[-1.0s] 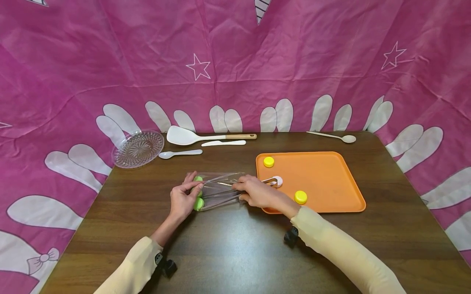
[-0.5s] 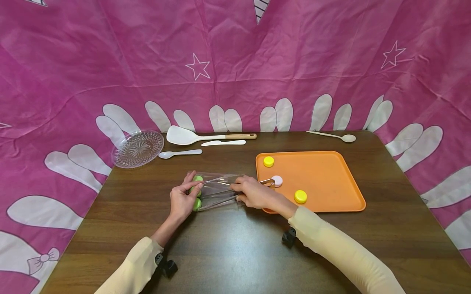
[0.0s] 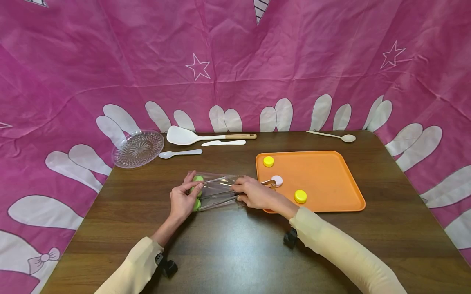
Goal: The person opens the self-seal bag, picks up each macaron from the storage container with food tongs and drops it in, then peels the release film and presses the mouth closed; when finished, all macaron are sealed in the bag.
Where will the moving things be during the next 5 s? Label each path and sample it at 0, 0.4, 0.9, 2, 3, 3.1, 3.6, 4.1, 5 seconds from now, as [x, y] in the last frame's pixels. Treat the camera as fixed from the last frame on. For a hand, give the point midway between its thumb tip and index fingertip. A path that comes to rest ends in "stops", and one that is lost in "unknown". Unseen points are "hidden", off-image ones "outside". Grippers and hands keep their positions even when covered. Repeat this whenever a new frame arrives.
metal food tongs: [236, 192] [236, 192] [260, 188] [314, 170] [309, 169] [309, 169] [312, 170] [309, 176] [282, 181]
yellow macaron: [269, 162] [269, 162] [269, 162] [269, 162] [269, 162] [269, 162] [270, 164] [265, 170] [239, 182]
right hand: [231, 195] [231, 195] [258, 188] [306, 169] [301, 167] [300, 168] [303, 170] [301, 176] [273, 182]

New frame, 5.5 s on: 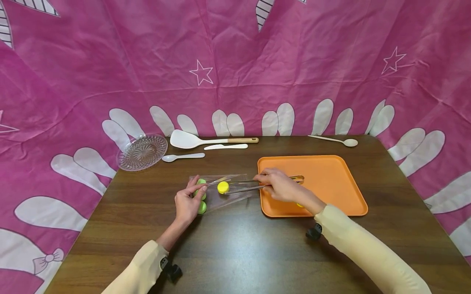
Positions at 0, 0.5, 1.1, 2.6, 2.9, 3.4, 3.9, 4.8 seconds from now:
metal food tongs: [264, 184] [252, 185] [249, 185] [305, 178] [320, 179] [324, 182] stops
yellow macaron: [223, 188] [213, 187] stops
right hand: [256, 184] [244, 185] [241, 186] [295, 179] [311, 179] [316, 183] [313, 184] [312, 183]

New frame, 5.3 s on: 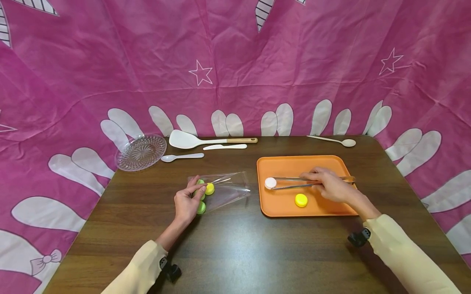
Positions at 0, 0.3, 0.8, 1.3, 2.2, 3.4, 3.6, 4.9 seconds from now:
metal food tongs: [313, 181] [302, 180] [282, 179] [263, 183] [250, 187] [255, 187] [259, 187] [324, 190]
pale pink macaron: [270, 183] [259, 183] [240, 184] [224, 191] [210, 198] stops
right hand: [305, 181] [294, 180] [273, 180] [256, 184] [242, 191] [247, 190] [252, 189] [313, 190]

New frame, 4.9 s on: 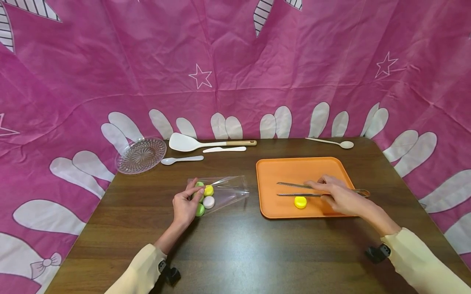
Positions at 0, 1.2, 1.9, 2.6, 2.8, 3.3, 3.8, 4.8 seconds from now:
metal food tongs: [322, 191] [354, 203] [348, 205] [342, 204] [340, 203] [337, 202] [321, 194] [286, 187]
yellow macaron: [300, 202] [300, 202] [298, 201] [293, 199] [292, 199] [289, 197] [275, 191] [244, 189]
right hand: [312, 191] [342, 204] [336, 205] [329, 204] [328, 203] [325, 202] [311, 193] [277, 188]

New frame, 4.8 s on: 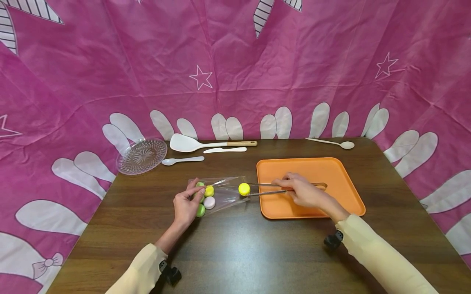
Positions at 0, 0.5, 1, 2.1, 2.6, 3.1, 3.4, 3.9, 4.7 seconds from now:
metal food tongs: [286, 188] [275, 188] [265, 188] [258, 190] [267, 189] [304, 187] [335, 188] [368, 190] [384, 195]
yellow macaron: [244, 189] [232, 192] [224, 193] [219, 195] stops
right hand: [277, 188] [266, 187] [255, 189] [249, 191] [258, 189] [294, 187] [324, 186] [360, 187] [381, 190]

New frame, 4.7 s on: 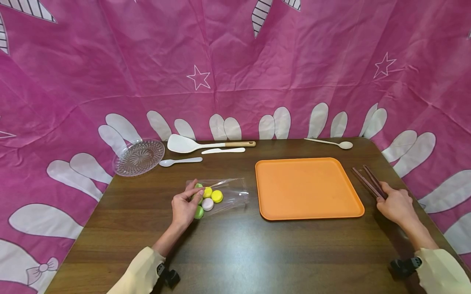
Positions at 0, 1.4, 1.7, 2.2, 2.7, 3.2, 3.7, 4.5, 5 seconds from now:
left hand: [201, 190] [202, 190] [203, 190] [204, 192] [205, 193] [207, 195] [205, 195] [221, 170] [231, 178]
right hand: [379, 191] [355, 187] [293, 201] [237, 214] [228, 207] [228, 205] [231, 204] stops

